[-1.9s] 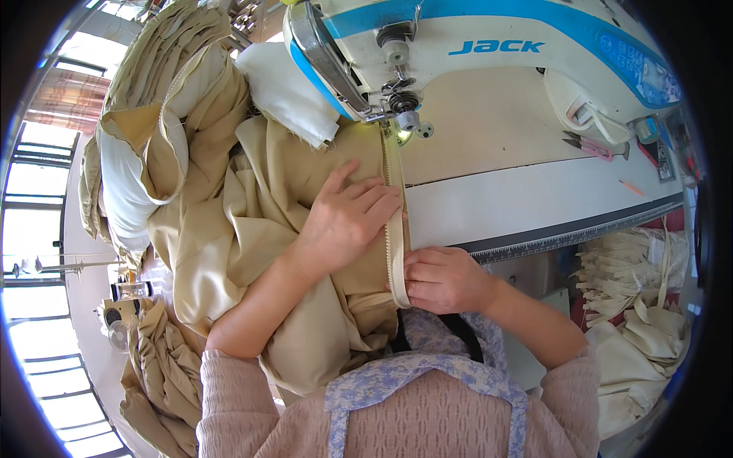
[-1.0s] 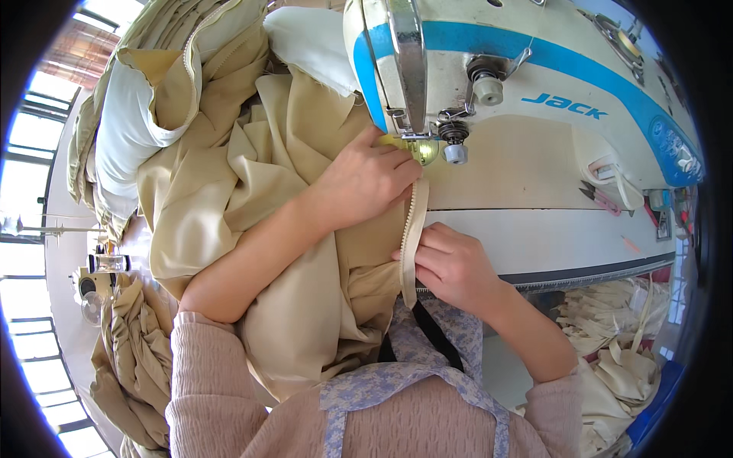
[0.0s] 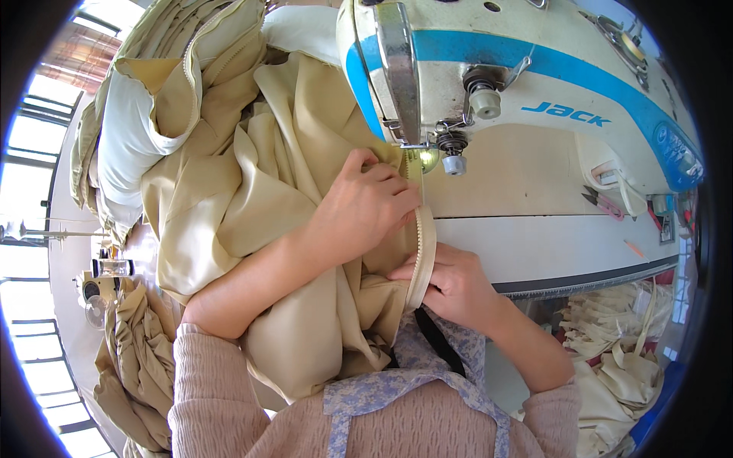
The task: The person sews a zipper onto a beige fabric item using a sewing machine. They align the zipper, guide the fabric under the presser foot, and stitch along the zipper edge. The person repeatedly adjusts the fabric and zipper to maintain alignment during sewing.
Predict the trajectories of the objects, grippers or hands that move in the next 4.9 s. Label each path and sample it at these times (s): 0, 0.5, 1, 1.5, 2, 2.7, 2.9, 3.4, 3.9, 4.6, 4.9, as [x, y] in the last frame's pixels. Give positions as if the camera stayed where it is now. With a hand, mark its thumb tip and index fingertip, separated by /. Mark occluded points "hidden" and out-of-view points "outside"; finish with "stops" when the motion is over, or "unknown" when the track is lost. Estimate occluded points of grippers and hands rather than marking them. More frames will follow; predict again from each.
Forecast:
beige fabric garment: [281, 195] [285, 220] [284, 218] [282, 203] [286, 207] [287, 195] [284, 191] [285, 208] [294, 206] [288, 192] [291, 185]
cream zipper strip: [424, 229] [408, 269] [415, 264] [414, 255] [409, 254] [414, 244] [419, 232] [408, 238] [411, 234] [419, 226] [413, 220]
left hand: [401, 212]/[407, 198] [386, 262]/[401, 243] [391, 263]/[409, 245] [380, 244]/[401, 209] [398, 247]/[415, 223] [405, 228]/[414, 212] [404, 205]/[413, 187] [385, 253]/[402, 233] [390, 254]/[407, 238] [394, 231]/[415, 217] [393, 216]/[411, 202]
right hand: [406, 285]/[394, 275] [404, 322]/[386, 312] [410, 318]/[399, 306] [414, 317]/[398, 307] [405, 314]/[404, 310] [412, 306]/[397, 298] [418, 283]/[402, 273] [413, 319]/[403, 309] [411, 318]/[405, 309] [420, 297]/[417, 289] [426, 286]/[418, 275]

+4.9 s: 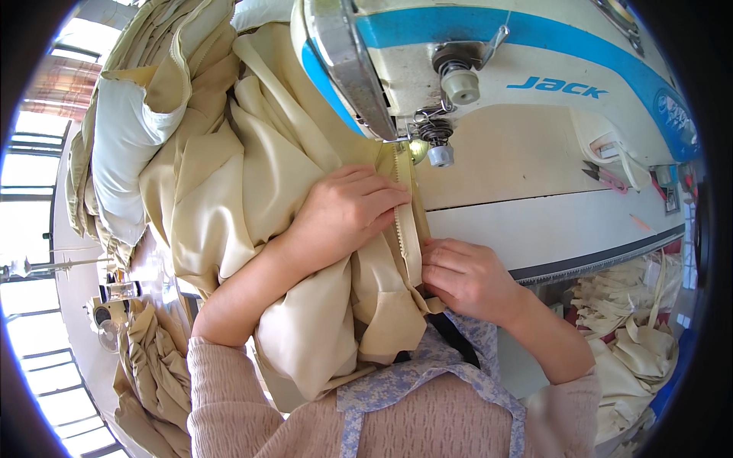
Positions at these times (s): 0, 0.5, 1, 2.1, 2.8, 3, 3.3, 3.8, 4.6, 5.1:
beige fabric garment: [277, 195] [276, 192] [262, 183] [285, 220] [276, 216] [273, 215] [271, 217] [271, 214] [275, 203] [265, 200]
cream zipper strip: [407, 215] [407, 196] [415, 205] [415, 205] [408, 185] [404, 181] [378, 163] [390, 157] [405, 174] [403, 162]
left hand: [385, 213]/[402, 197] [383, 209]/[405, 196] [371, 218]/[387, 190] [282, 267]/[308, 236] [391, 236]/[414, 212] [391, 229]/[413, 209] [367, 181]/[368, 168] [381, 179]/[376, 173] [404, 230]/[414, 204] [391, 204]/[400, 178]
right hand: [427, 282]/[417, 272] [424, 280]/[415, 269] [419, 352]/[403, 338] [420, 331]/[403, 322] [419, 297]/[401, 282] [423, 294]/[401, 275] [415, 288]/[395, 268] [413, 283]/[407, 277] [431, 284]/[422, 277] [423, 250]/[419, 244]

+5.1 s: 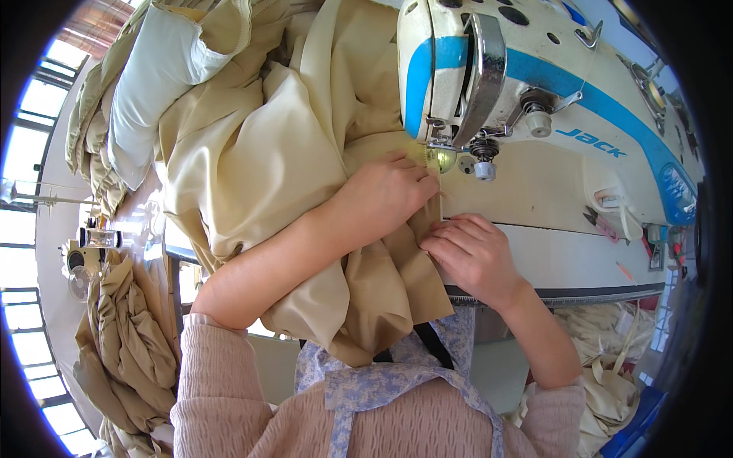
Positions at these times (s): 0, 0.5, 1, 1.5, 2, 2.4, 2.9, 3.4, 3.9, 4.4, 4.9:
beige fabric garment: [292, 172] [302, 187] [303, 187] [303, 187] [304, 185] [303, 186] [304, 185] [305, 181] [304, 174] [309, 161] [306, 165]
cream zipper strip: [433, 169] [436, 190] [435, 185] [435, 184] [435, 184] [434, 182] [435, 181] [435, 179] [435, 176] [434, 170] [432, 166]
left hand: [413, 205]/[426, 184] [404, 256]/[416, 237] [396, 243]/[422, 213] [395, 243]/[423, 215] [393, 242]/[420, 213] [396, 242]/[422, 213] [398, 239]/[426, 211] [400, 240]/[425, 216] [402, 228]/[427, 207] [391, 204]/[422, 186] [396, 209]/[422, 185]
right hand: [432, 254]/[431, 248] [448, 232]/[444, 215] [443, 222]/[453, 221] [443, 218]/[451, 212] [444, 213]/[453, 215] [442, 208]/[452, 207] [439, 208]/[452, 199] [455, 227]/[445, 211] [453, 223]/[443, 208] [453, 196]/[443, 186] [452, 193]/[442, 179]

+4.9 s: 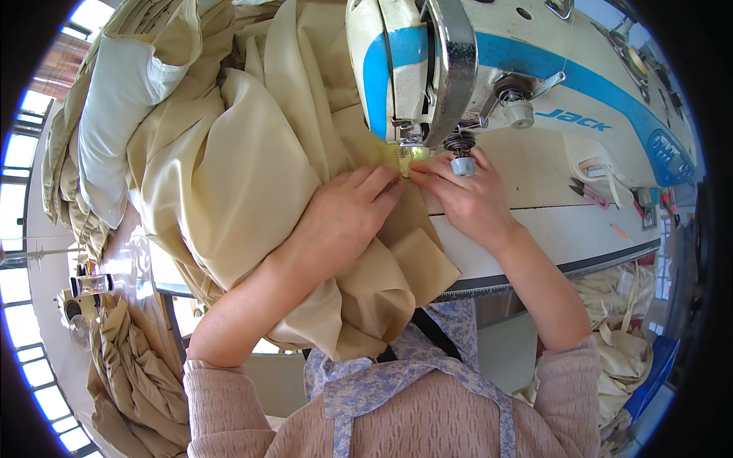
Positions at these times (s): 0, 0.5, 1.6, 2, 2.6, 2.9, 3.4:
beige fabric garment: [275, 183] [276, 180] [277, 177] [276, 179] [278, 178] [278, 171] [275, 167]
left hand: [375, 214]/[398, 185] [376, 212]/[400, 181] [379, 211]/[398, 178] [376, 210]/[402, 179] [380, 210]/[399, 181] [373, 201]/[400, 176] [377, 187]/[397, 161]
right hand: [431, 186]/[417, 174] [421, 182]/[416, 166] [419, 170]/[427, 163] [416, 168]/[423, 167] [432, 193]/[417, 179] [429, 187]/[418, 177] [431, 172]/[419, 157]

